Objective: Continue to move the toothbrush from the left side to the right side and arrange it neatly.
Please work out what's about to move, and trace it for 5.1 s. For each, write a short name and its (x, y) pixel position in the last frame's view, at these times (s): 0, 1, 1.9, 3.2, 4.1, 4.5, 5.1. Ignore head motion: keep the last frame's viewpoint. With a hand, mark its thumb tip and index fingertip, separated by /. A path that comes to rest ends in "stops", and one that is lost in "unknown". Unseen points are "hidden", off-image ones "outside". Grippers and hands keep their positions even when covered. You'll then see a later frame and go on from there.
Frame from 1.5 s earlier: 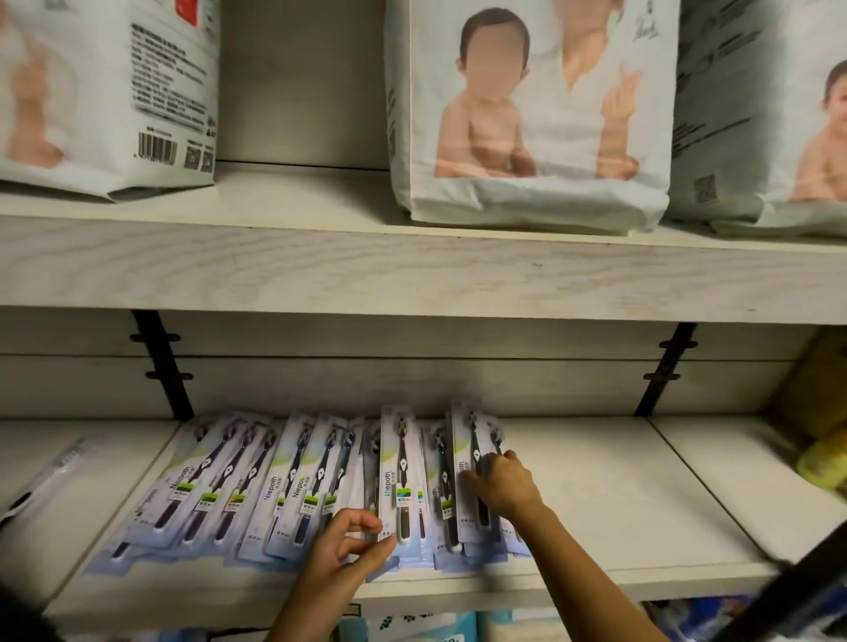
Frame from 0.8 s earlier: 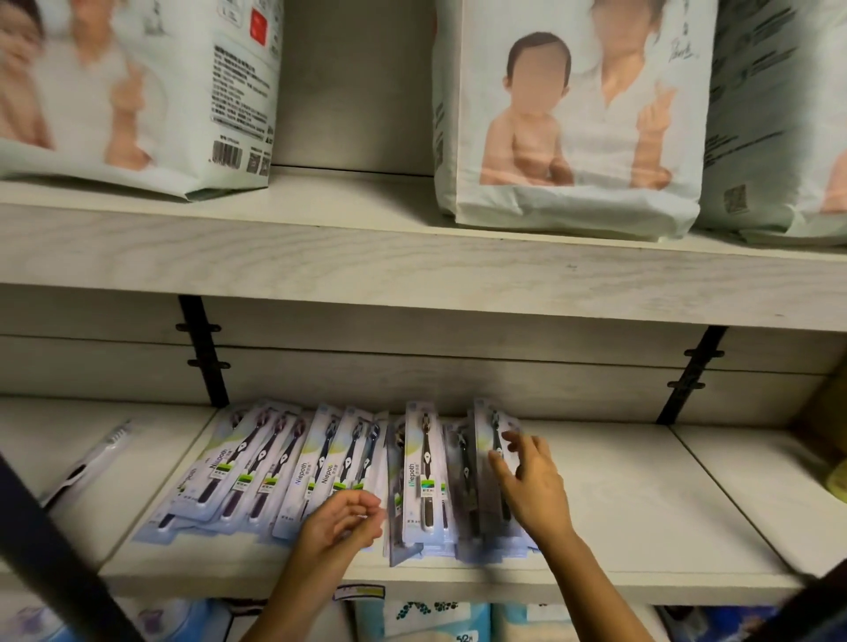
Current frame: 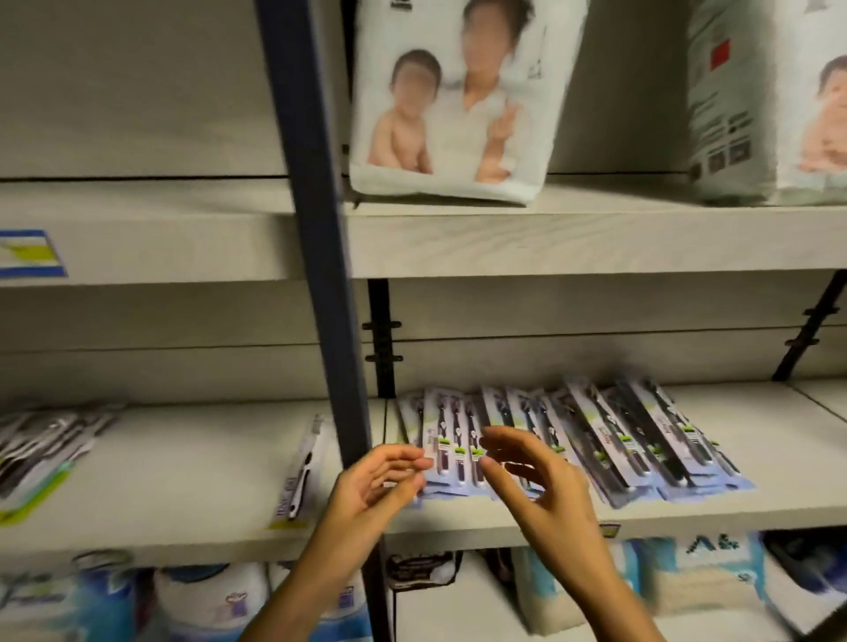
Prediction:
green Niepoth toothbrush pack: hidden outside outside outside (10, 442) (46, 442) (181, 460)
brown Jing Pai toothbrush pack: hidden (24, 462) (24, 462) (24, 462) outside (1, 433) (127, 458)
left hand: (424, 477)/(428, 456) outside outside outside outside outside (46, 520)/(60, 489)
right hand: (481, 464)/(479, 434) outside/(31, 435) outside outside outside outside (91, 507)/(136, 477)

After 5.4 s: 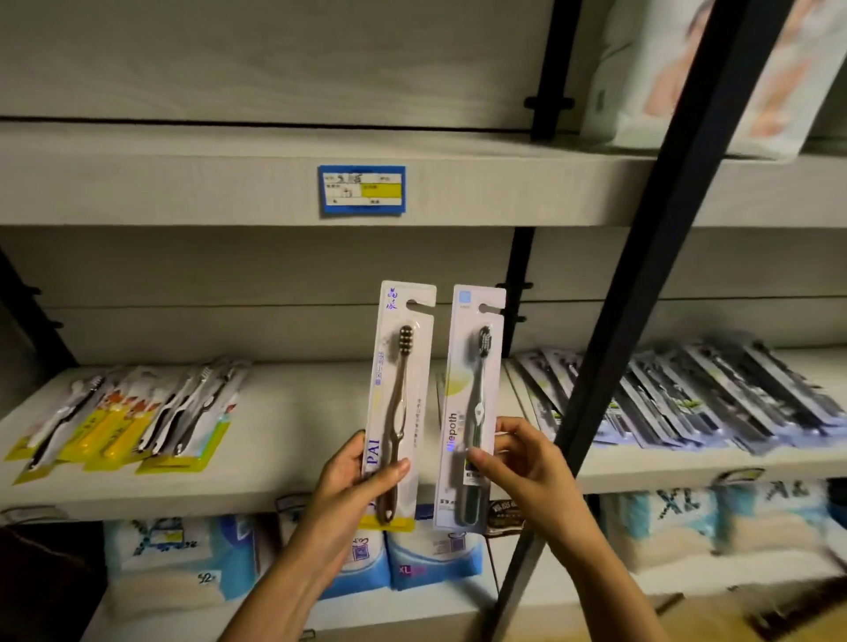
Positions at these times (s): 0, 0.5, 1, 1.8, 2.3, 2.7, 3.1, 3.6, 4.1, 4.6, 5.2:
green Niepoth toothbrush pack: (471, 408) (605, 443) (746, 414) (832, 379) (767, 380) (765, 380) (753, 392) stops
brown Jing Pai toothbrush pack: (397, 405) (564, 430) (692, 409) (828, 370) (815, 360) (826, 358) (812, 366) (830, 369) (833, 384) (760, 415) (728, 412)
left hand: (410, 470)/(410, 436) (623, 504)/(574, 461) (724, 480)/(697, 437) outside/(841, 384) outside/(822, 376) outside/(824, 376) (841, 408)/(819, 385) outside/(840, 384) outside/(840, 398) (791, 473)/(759, 431) (639, 454)/(586, 437)
right hand: (474, 458)/(475, 431) (660, 495)/(649, 473) (823, 462)/(790, 442) outside (803, 369)/(799, 377) (805, 371)/(803, 373) (788, 373)/(793, 375) outside outside/(844, 387) (751, 434)/(746, 426) (736, 463)/(699, 436)

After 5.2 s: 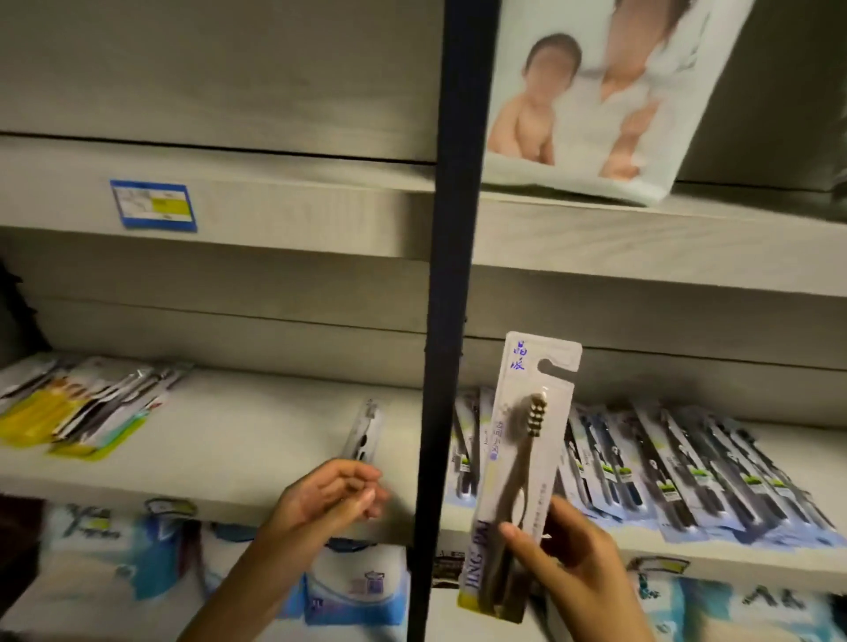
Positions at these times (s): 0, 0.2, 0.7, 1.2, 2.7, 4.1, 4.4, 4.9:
brown Jing Pai toothbrush pack: (520, 479) (396, 479) (275, 428) (290, 438) stops
black Jing Pai toothbrush pack: hidden hidden outside outside outside (77, 382) (94, 395) (98, 393)
left hand: (388, 509)/(383, 483) (260, 478)/(271, 470) (133, 428)/(148, 422) (108, 421)/(121, 415) outside outside (62, 403)/(64, 409) (86, 414)/(92, 408)
right hand: (502, 540)/(498, 503) (341, 552)/(376, 500) (259, 429)/(280, 422) (281, 428)/(291, 440) outside outside/(5, 406) outside/(24, 405) (5, 404)/(30, 400)

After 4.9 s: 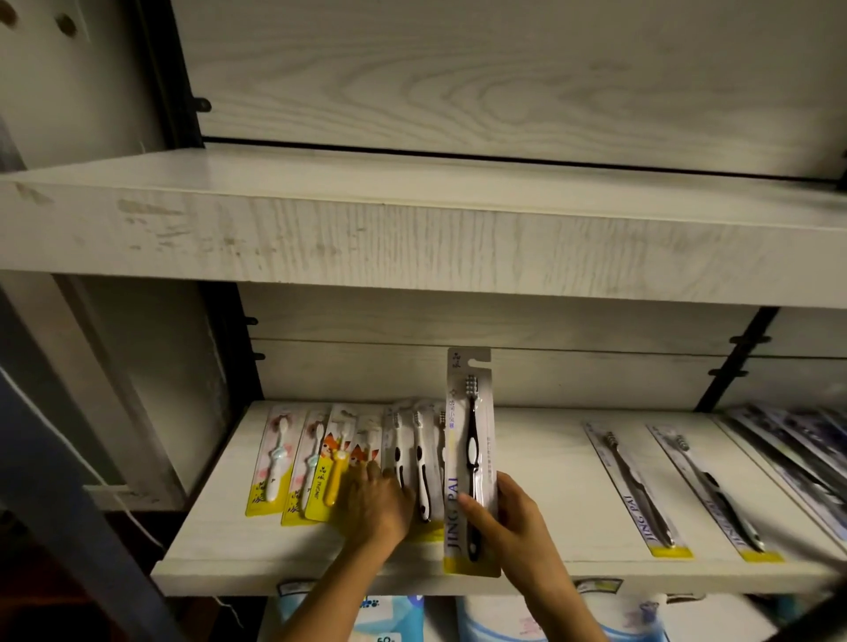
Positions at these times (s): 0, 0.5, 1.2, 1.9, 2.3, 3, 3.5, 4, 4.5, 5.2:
black Jing Pai toothbrush pack: (471, 461) (470, 463) (473, 461) (495, 475) (598, 486) (674, 510) (583, 469) (573, 482) stops
white Jing Pai toothbrush pack: (400, 463) (406, 471) (405, 478) (412, 455) (528, 470) (603, 493) (584, 480) (593, 474) (720, 490) (697, 489)
left hand: (409, 480)/(391, 470) (427, 493)/(405, 494) (420, 506)/(376, 468) (435, 503)/(423, 482) (566, 529)/(552, 505) (667, 554)/(630, 527) (625, 533)/(619, 508) (644, 518)/(627, 495) (748, 522)/(727, 499) (717, 507)/(717, 504)
right hand: (457, 497)/(463, 486) (455, 497)/(463, 489) (461, 496)/(466, 483) (482, 518)/(493, 490) (601, 533)/(605, 505) (687, 544)/(694, 530) (588, 487)/(596, 477) (647, 483)/(632, 481) (765, 560)/(758, 522) (730, 511)/(727, 482)

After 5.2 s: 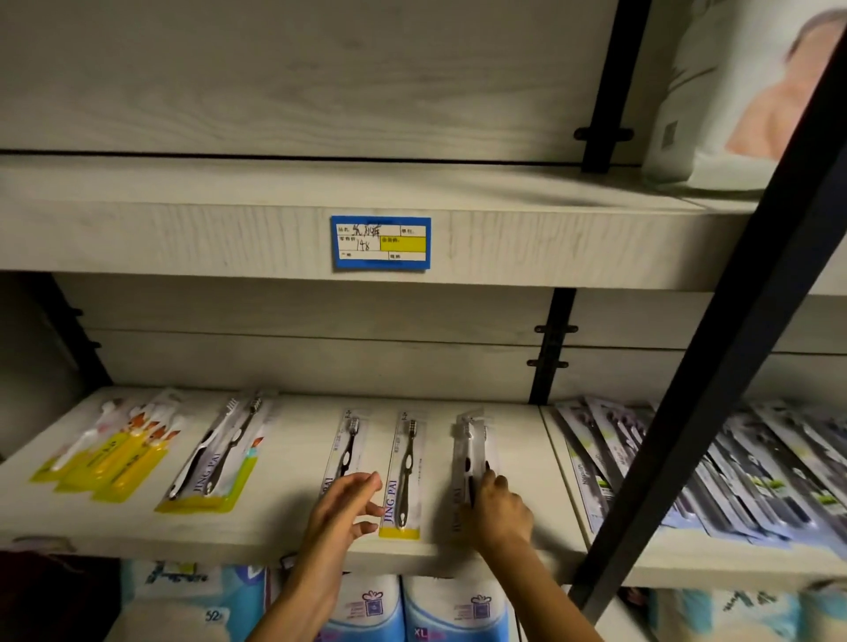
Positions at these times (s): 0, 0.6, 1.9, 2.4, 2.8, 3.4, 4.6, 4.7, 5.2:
white Jing Pai toothbrush pack: (199, 451) (199, 451) (211, 446) (194, 416) (239, 421) (239, 436) (399, 466) (417, 467) (467, 473)
brown Jing Pai toothbrush pack: (234, 447) (234, 447) (234, 447) (224, 444) (216, 441) (223, 438) (310, 450) (324, 449) (348, 431)
left hand: (375, 483)/(378, 480) (300, 488)/(309, 473) (211, 479)/(195, 448) (176, 462)/(176, 435) (214, 448)/(213, 445) (211, 463)/(207, 448) (317, 505)/(311, 486) (331, 502)/(323, 483) (353, 475)/(341, 450)
right hand: (468, 496)/(484, 469) (401, 457)/(400, 438) (188, 452)/(189, 436) (173, 438)/(190, 423) (212, 439)/(228, 417) (209, 458)/(219, 440) (382, 493)/(393, 466) (404, 493)/(414, 467) (456, 477)/(472, 466)

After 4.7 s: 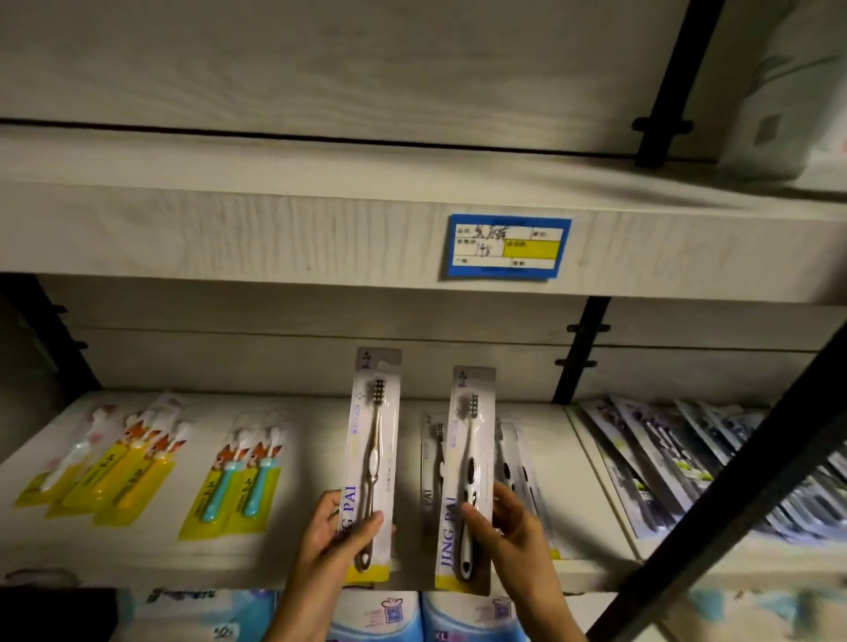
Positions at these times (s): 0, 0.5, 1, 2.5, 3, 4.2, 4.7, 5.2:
white Jing Pai toothbrush pack: (467, 479) (503, 479) stops
brown Jing Pai toothbrush pack: (371, 465) (391, 443) (399, 449) (430, 480) stops
yellow fox children's toothbrush pack: (124, 455) (124, 455) (124, 455) (124, 455) (124, 455) (117, 445) (147, 467) (174, 472)
left hand: (384, 524)/(376, 504) (405, 493)/(385, 464) (416, 505)/(407, 479) (268, 512)/(270, 505) (143, 525)/(140, 517) (96, 475)/(75, 453) (77, 511)/(84, 505) (139, 472)/(134, 438)
right hand: (462, 511)/(470, 481) (499, 486)/(512, 473) (491, 478)/(510, 459) (426, 476)/(456, 462) (256, 500)/(259, 471) (108, 518)/(97, 498) (118, 485)/(126, 473) (142, 491)/(151, 476)

